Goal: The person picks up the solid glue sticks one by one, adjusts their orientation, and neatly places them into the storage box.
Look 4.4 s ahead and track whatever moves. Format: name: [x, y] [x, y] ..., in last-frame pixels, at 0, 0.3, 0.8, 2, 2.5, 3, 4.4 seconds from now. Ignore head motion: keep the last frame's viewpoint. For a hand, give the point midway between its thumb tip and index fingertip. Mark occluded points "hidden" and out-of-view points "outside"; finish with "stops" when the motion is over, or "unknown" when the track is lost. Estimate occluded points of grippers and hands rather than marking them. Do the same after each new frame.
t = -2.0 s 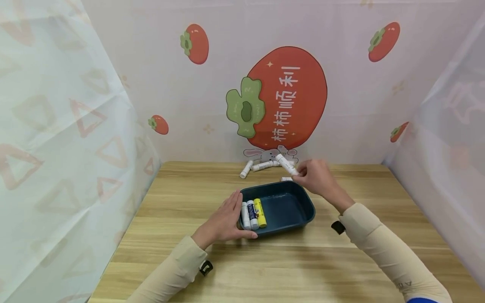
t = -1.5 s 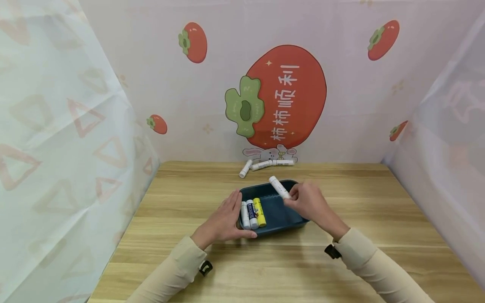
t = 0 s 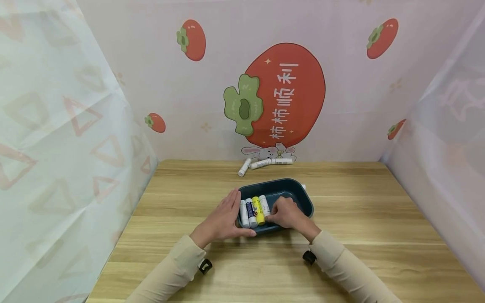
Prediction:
white glue stick: [303, 186] [303, 186] hidden hidden hidden [297, 167] [262, 200]
right hand: [265, 222] [268, 217] [293, 181] [296, 187] [296, 187] [299, 173] [266, 206]

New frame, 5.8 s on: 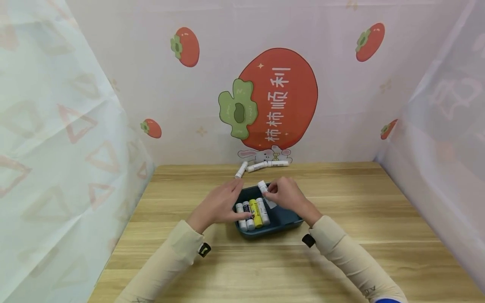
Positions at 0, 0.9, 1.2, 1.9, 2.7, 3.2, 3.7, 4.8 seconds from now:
white glue stick: [267, 194] [270, 209] stops
right hand: [261, 196] [266, 210] [265, 210] [270, 208] [279, 177] [279, 162] [282, 164] [280, 167]

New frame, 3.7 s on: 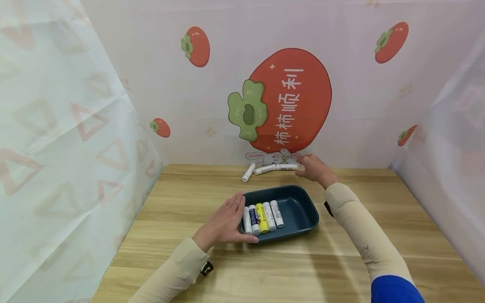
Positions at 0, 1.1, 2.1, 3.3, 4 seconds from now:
white glue stick: [287, 167] [285, 166] [286, 170] [289, 161] [288, 183]
right hand: [291, 168] [288, 171] [290, 175] [290, 167] [288, 191]

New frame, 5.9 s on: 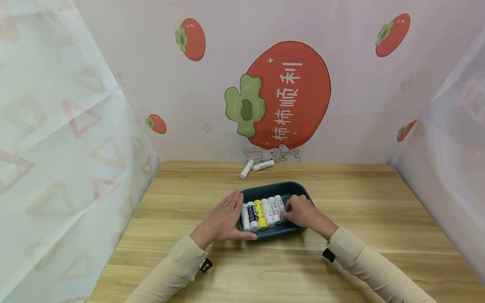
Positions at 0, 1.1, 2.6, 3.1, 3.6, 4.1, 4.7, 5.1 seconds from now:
right hand: [280, 216] [276, 177] [262, 170] [263, 172] [263, 171] [268, 169] [267, 166] [264, 169]

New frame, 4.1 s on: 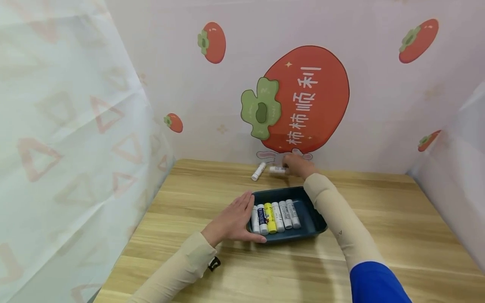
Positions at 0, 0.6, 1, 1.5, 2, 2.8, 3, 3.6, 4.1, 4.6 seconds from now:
white glue stick: [280, 170] [278, 167] [276, 170] [276, 180] [269, 175] [270, 176] [275, 176] [305, 190] [305, 207] [301, 209]
left hand: [256, 218] [250, 201] [256, 178] [267, 185] [265, 181] [269, 182] [270, 181] [262, 204] [257, 217] unknown
right hand: [280, 172] [279, 169] [277, 172] [272, 182] [277, 173] [263, 186] [269, 185] [302, 203] [304, 218] [301, 216]

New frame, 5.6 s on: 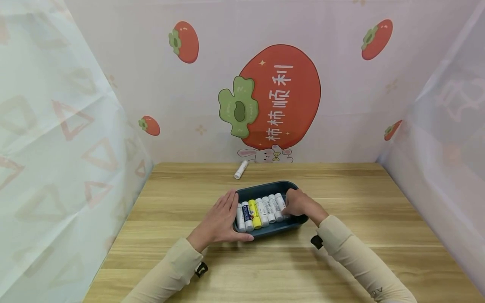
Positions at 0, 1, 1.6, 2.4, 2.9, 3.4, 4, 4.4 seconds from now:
right hand: [284, 213] [283, 199] [260, 175] [238, 174] [234, 172] [236, 173] [237, 175] [239, 167]

